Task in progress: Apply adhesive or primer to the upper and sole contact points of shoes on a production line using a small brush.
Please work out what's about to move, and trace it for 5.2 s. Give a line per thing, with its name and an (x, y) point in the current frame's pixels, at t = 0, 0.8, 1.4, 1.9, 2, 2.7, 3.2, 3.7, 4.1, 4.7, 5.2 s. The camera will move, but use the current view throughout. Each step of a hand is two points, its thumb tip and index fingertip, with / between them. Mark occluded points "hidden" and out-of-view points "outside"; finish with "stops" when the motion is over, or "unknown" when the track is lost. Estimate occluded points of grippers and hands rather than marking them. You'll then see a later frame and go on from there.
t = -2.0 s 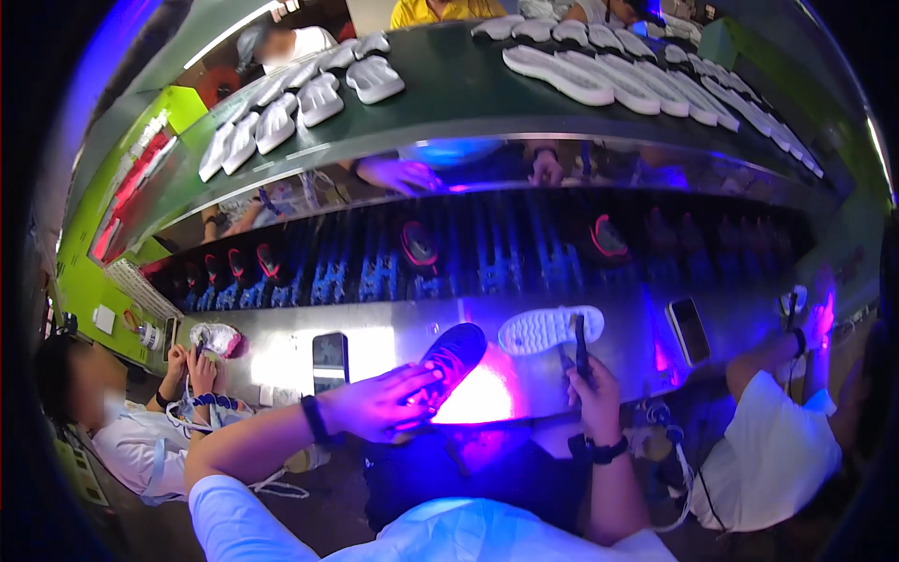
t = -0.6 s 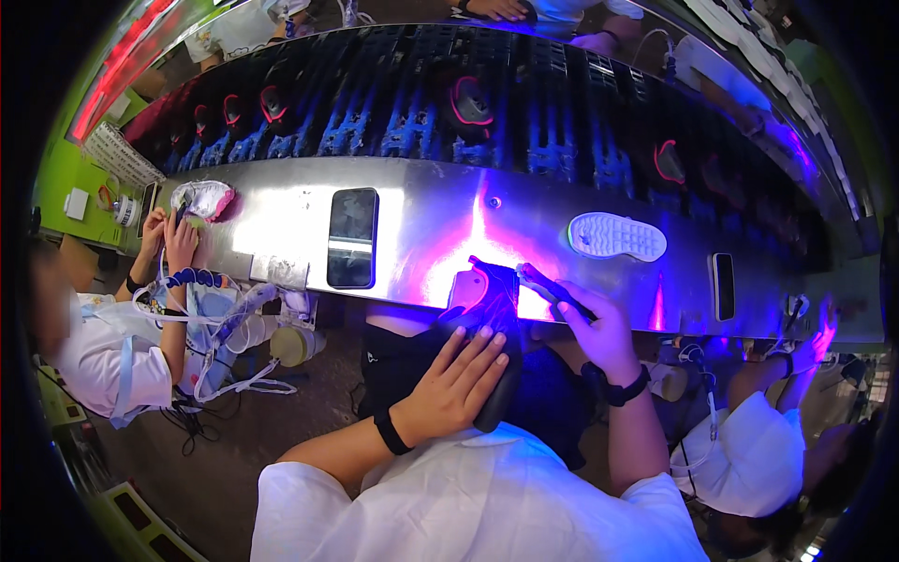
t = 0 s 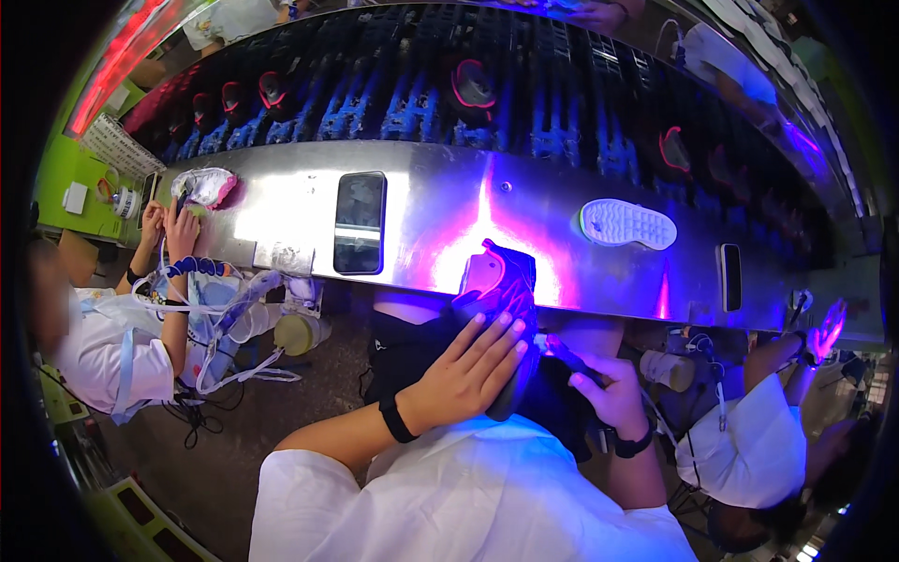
small black-handled brush: (573, 361) (594, 357) (635, 377) (660, 314) (657, 299) (644, 300) (674, 321) (667, 301) (662, 312) (623, 314) (628, 340)
black shoe upper with red trim: (499, 320) (522, 324) (585, 309) (582, 257) (574, 253) (534, 295) (577, 327) (599, 317) (593, 314) (561, 322) (579, 315)
left hand: (498, 373)/(518, 341) (531, 379)/(557, 328) (604, 349)/(619, 277) (612, 299)/(610, 207) (605, 294)/(599, 199) (513, 330)/(535, 239) (549, 381)/(593, 273) (592, 383)/(614, 284) (595, 372)/(611, 294) (569, 344)/(572, 298) (586, 309)/(581, 266)
right hand: (571, 375)/(569, 349) (595, 383)/(594, 358) (629, 400)/(627, 375) (661, 335)/(667, 304) (660, 322)/(666, 289) (656, 326)/(660, 286) (676, 348)/(681, 312) (667, 333)/(667, 300) (659, 328)/(662, 296) (619, 343)/(617, 306) (628, 365)/(626, 341)

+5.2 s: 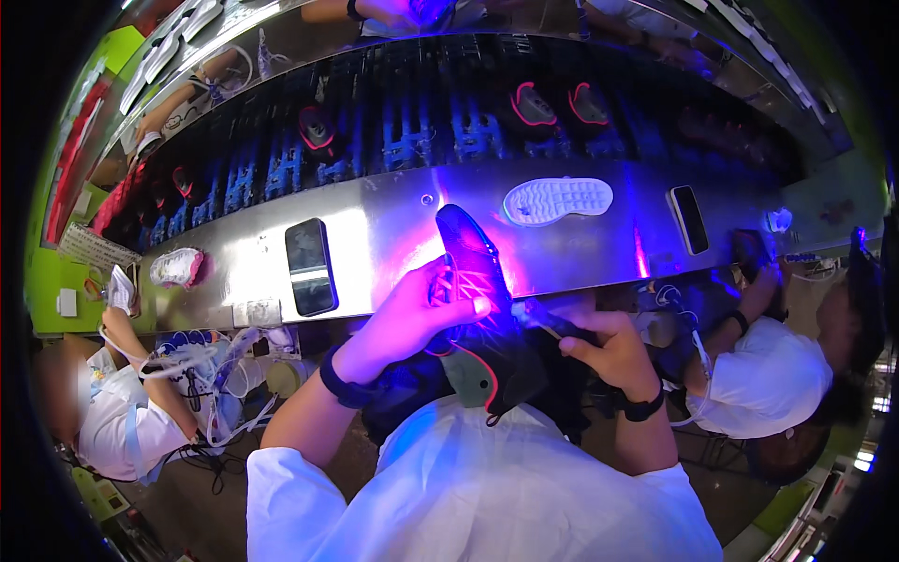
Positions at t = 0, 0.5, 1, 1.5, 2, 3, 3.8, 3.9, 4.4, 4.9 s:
small black-handled brush: (556, 325) (585, 353) (559, 340) (594, 341) (608, 328) (554, 335) (607, 261) (605, 273) (611, 264) (594, 271)
black shoe upper with red trim: (485, 312) (471, 317) (454, 318) (478, 319) (504, 339) (459, 358) (547, 269) (545, 271) (349, 125) (322, 127)
black shoe upper with red trim: (532, 104) (532, 104) (532, 104) (532, 104) (532, 104) (532, 104) (532, 104) (532, 104) (532, 104) (461, 112)
left hand: (483, 306)/(483, 267) (473, 295)/(474, 281) (452, 304)/(446, 268) (464, 285)/(463, 266) (459, 309)/(494, 315) (428, 312)/(478, 327) (566, 333)/(540, 204) (567, 327)/(538, 204) (371, 93)/(361, 100) (489, 120)/(461, 72)
right hand: (561, 349)/(556, 326) (590, 375)/(584, 348) (572, 357)/(562, 329) (603, 361)/(599, 332) (619, 352)/(617, 316) (541, 342)/(543, 309) (615, 293)/(616, 258) (609, 302)/(609, 269) (603, 294)/(607, 266) (583, 298)/(591, 270)

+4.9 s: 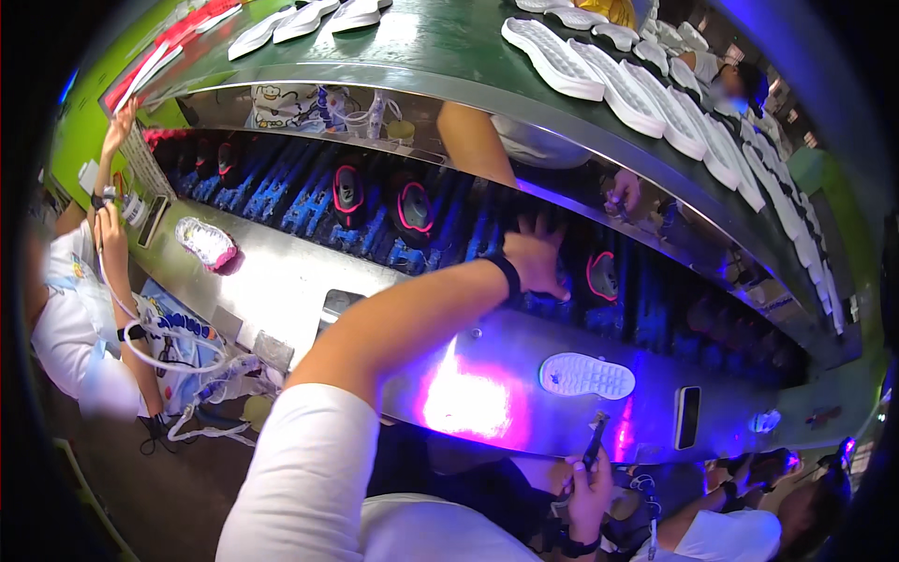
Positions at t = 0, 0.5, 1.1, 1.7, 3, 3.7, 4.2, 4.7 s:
small black-handled brush: (594, 444) (607, 437) (641, 454) (619, 466) (518, 446) (518, 502) (538, 506) (555, 528)
black shoe upper with red trim: (541, 260) (530, 234) (417, 230) stops
black shoe upper with red trim: (603, 275) (603, 275) (597, 265) (487, 418) (457, 456) (459, 454) (470, 453) (496, 450)
left hand: (561, 279)/(557, 221) (523, 266)/(529, 209) (625, 312)/(630, 255) (466, 472)/(518, 444) (447, 507)/(467, 485) (451, 510)/(475, 487) (484, 519)/(513, 485) (529, 511)/(555, 468)
right hand: (577, 464)/(591, 442) (594, 459)/(605, 436) (626, 473)/(635, 453) (603, 487)/(615, 462) (518, 462)/(522, 441) (513, 516)/(514, 492) (534, 525)/(537, 498) (545, 546)/(549, 518)

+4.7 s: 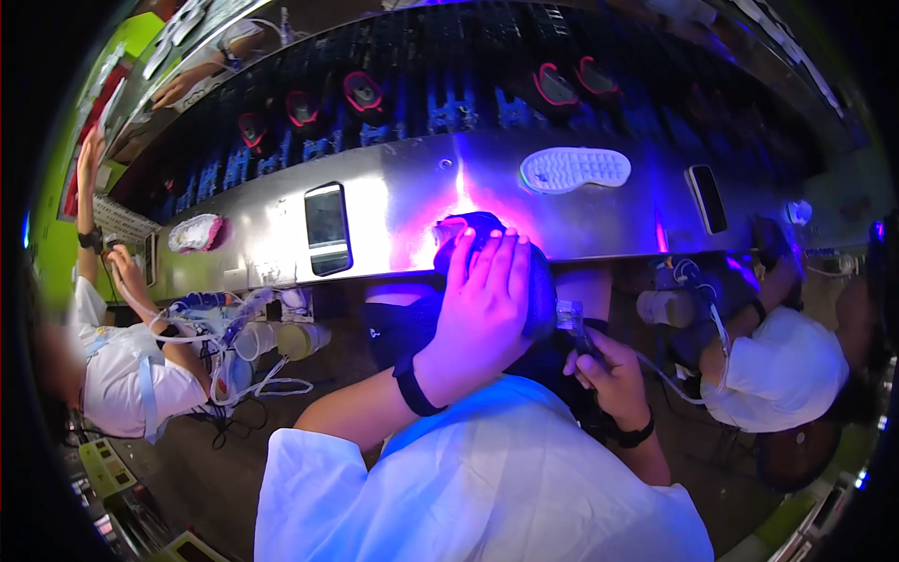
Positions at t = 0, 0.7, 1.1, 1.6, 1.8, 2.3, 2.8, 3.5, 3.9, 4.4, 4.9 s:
small black-handled brush: (579, 334) (567, 227) (538, 240) (541, 239) (560, 242) (577, 244) (576, 313) (570, 301) (599, 304) (593, 292) (548, 268)
black shoe upper with red trim: (493, 271) (450, 180) (429, 194) (430, 274) (451, 275) (506, 257) (471, 264) (449, 267) (477, 258) (464, 287) (428, 294)
left hand: (532, 312)/(523, 237) (502, 228)/(477, 147) (442, 247)/(435, 162) (461, 340)/(464, 234) (478, 344)/(485, 239) (516, 279)/(512, 240) (479, 263)/(481, 243) (469, 262)/(467, 234) (485, 243)/(484, 224) (445, 253)/(471, 257) (407, 273)/(450, 281)
right hand: (575, 360)/(569, 324) (563, 251)/(563, 219) (537, 262)/(534, 232) (543, 271)/(534, 221) (562, 272)/(555, 227) (581, 269)/(578, 234) (574, 329)/(562, 299) (577, 329)/(567, 296) (607, 328)/(599, 293) (608, 318)/(597, 279) (574, 294)/(549, 250)

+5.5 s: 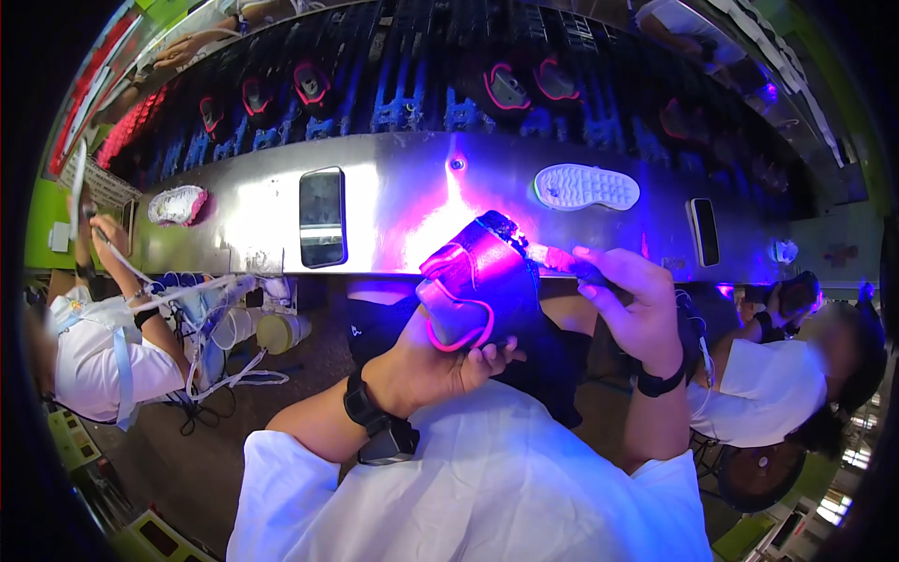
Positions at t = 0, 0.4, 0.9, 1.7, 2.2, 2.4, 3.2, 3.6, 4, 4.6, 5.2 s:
small black-handled brush: (576, 268) (598, 292) (562, 246) (660, 255) (631, 233) (634, 233) (647, 252) (643, 275) (627, 295) (501, 252) (503, 326)
black shoe upper with red trim: (480, 284) (490, 287) (492, 281) (367, 93) (327, 80) stops
black shoe upper with red trim: (506, 86) (506, 86) (506, 86) (506, 86) (479, 80) (448, 65) (388, 72) stops
black shoe upper with red trim: (555, 79) (555, 79) (555, 79) (555, 79) (555, 79) (555, 79) (557, 153) (527, 212) (486, 258) (418, 294) (406, 300)
left hand: (458, 280)/(520, 330) (484, 280)/(551, 338) (480, 330)/(505, 232) (371, 62)/(357, 59) (506, 100)/(491, 64) (476, 79)/(466, 44) (528, 212)/(556, 148) (527, 249)/(530, 188) (487, 292)/(522, 245) (438, 354)/(440, 316) (425, 355)/(431, 328)
right hand: (583, 290)/(576, 250) (591, 309)/(589, 274) (557, 277)/(562, 236) (657, 286)/(669, 250) (626, 261)/(633, 229) (629, 260)/(636, 228) (643, 270)/(647, 253) (632, 294)/(637, 270) (617, 317)/(622, 293) (505, 273)/(507, 254) (500, 340)/(497, 318)

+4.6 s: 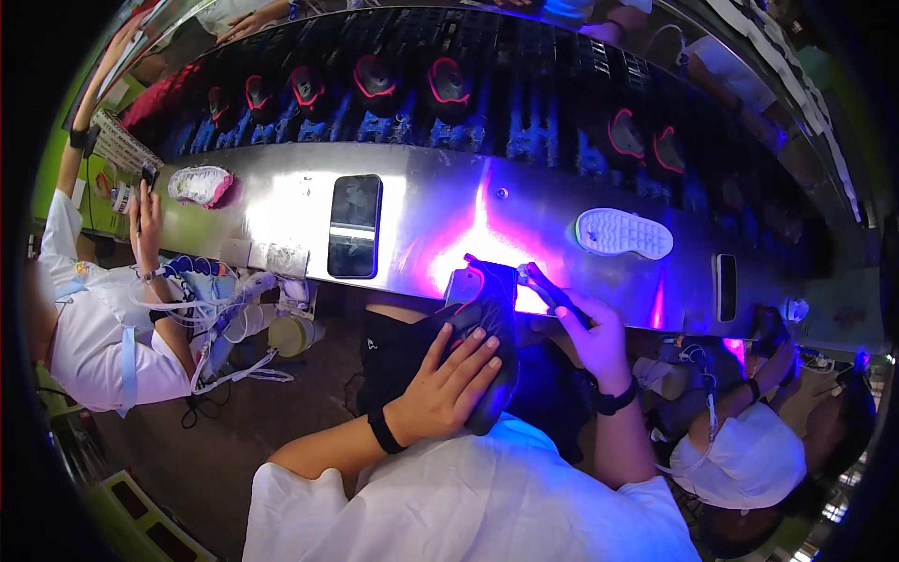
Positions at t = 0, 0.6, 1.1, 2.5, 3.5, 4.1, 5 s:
small black-handled brush: (555, 292) (548, 368) (562, 376) (648, 342) (647, 318) (637, 351) (614, 391)
black shoe upper with red trim: (482, 334) (475, 336) (484, 335) (562, 280) (546, 324) (567, 338) (515, 308)
left hand: (485, 393)/(495, 357) (469, 391)/(482, 367) (482, 393)/(502, 361) (607, 318)/(603, 236) (540, 405)/(567, 297) (599, 378)/(594, 326) (538, 329)/(516, 276)
right hand: (557, 315)/(559, 295) (544, 382)/(542, 359) (558, 392)/(560, 369) (639, 364)/(650, 338) (640, 348)/(645, 311) (631, 371)/(633, 344) (613, 414)/(615, 386)

